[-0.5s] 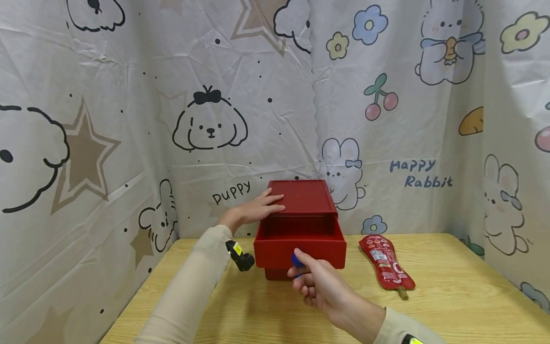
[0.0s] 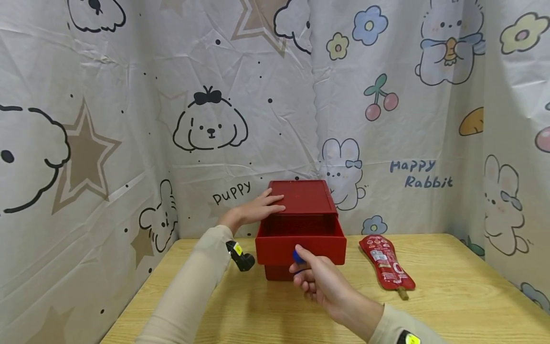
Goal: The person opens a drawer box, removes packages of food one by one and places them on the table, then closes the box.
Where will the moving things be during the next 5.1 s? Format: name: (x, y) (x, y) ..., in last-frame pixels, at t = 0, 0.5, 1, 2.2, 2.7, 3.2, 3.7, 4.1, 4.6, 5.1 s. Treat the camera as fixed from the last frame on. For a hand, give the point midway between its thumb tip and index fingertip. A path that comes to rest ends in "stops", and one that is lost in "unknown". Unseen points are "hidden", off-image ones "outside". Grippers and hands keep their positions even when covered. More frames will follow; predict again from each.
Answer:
top red drawer with blue knob: (300, 249) (300, 247) (300, 244) (299, 239) (299, 234) (299, 231) (300, 230) stops
right hand: (292, 254) (291, 252) (291, 249) (292, 243) (292, 238) (292, 236) (292, 233) (292, 233) stops

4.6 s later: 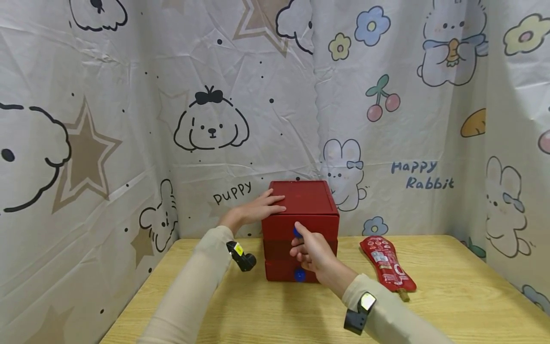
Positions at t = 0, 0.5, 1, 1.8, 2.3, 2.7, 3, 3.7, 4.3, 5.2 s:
middle red drawer with blue knob: (283, 251) (283, 251) (283, 251) (283, 251) (283, 251) (283, 251) (283, 251) (298, 248) stops
right hand: (293, 231) (293, 229) (293, 230) (297, 238) (301, 253) (296, 252) stops

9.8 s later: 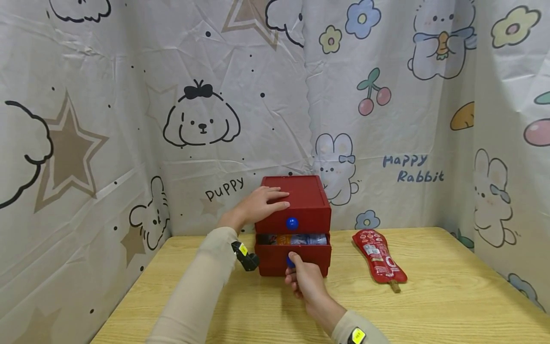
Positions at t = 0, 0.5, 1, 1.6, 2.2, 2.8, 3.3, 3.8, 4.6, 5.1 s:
middle red drawer with blue knob: (287, 257) (287, 258) (286, 259) (287, 261) (287, 262) (286, 264) (286, 266) (287, 267) (287, 270) (286, 271)
right hand: (287, 259) (287, 260) (287, 261) (287, 264) (287, 265) (287, 268) (287, 270) (286, 271) (287, 273) (286, 276)

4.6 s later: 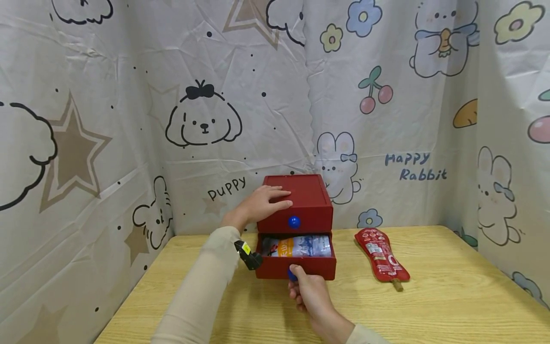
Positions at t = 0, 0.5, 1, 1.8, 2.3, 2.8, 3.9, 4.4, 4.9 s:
middle red drawer with blue knob: (289, 269) (288, 270) (288, 272) (288, 277) (288, 280) (287, 283) (288, 290) stops
right hand: (289, 272) (288, 275) (288, 277) (288, 281) (287, 285) (286, 289) (287, 297) stops

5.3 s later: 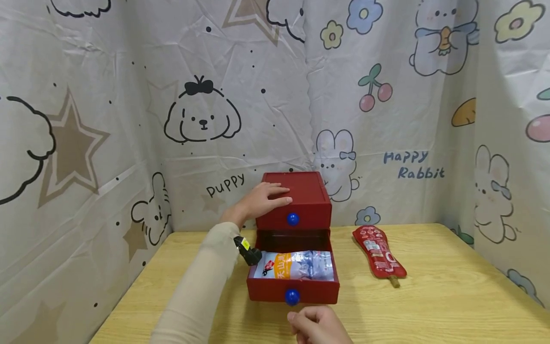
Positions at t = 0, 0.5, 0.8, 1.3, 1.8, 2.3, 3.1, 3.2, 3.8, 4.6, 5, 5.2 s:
light blue and orange food pouch: (294, 266) (294, 266) (294, 266) (294, 266) (283, 263) (285, 264) (283, 261) (283, 258) (285, 253) (283, 249) (288, 247) (290, 246)
right hand: (288, 315) (287, 265) (280, 245) (282, 261) (285, 267) (281, 265) (279, 261) (278, 260) (278, 256) (283, 249) (287, 247) (290, 245)

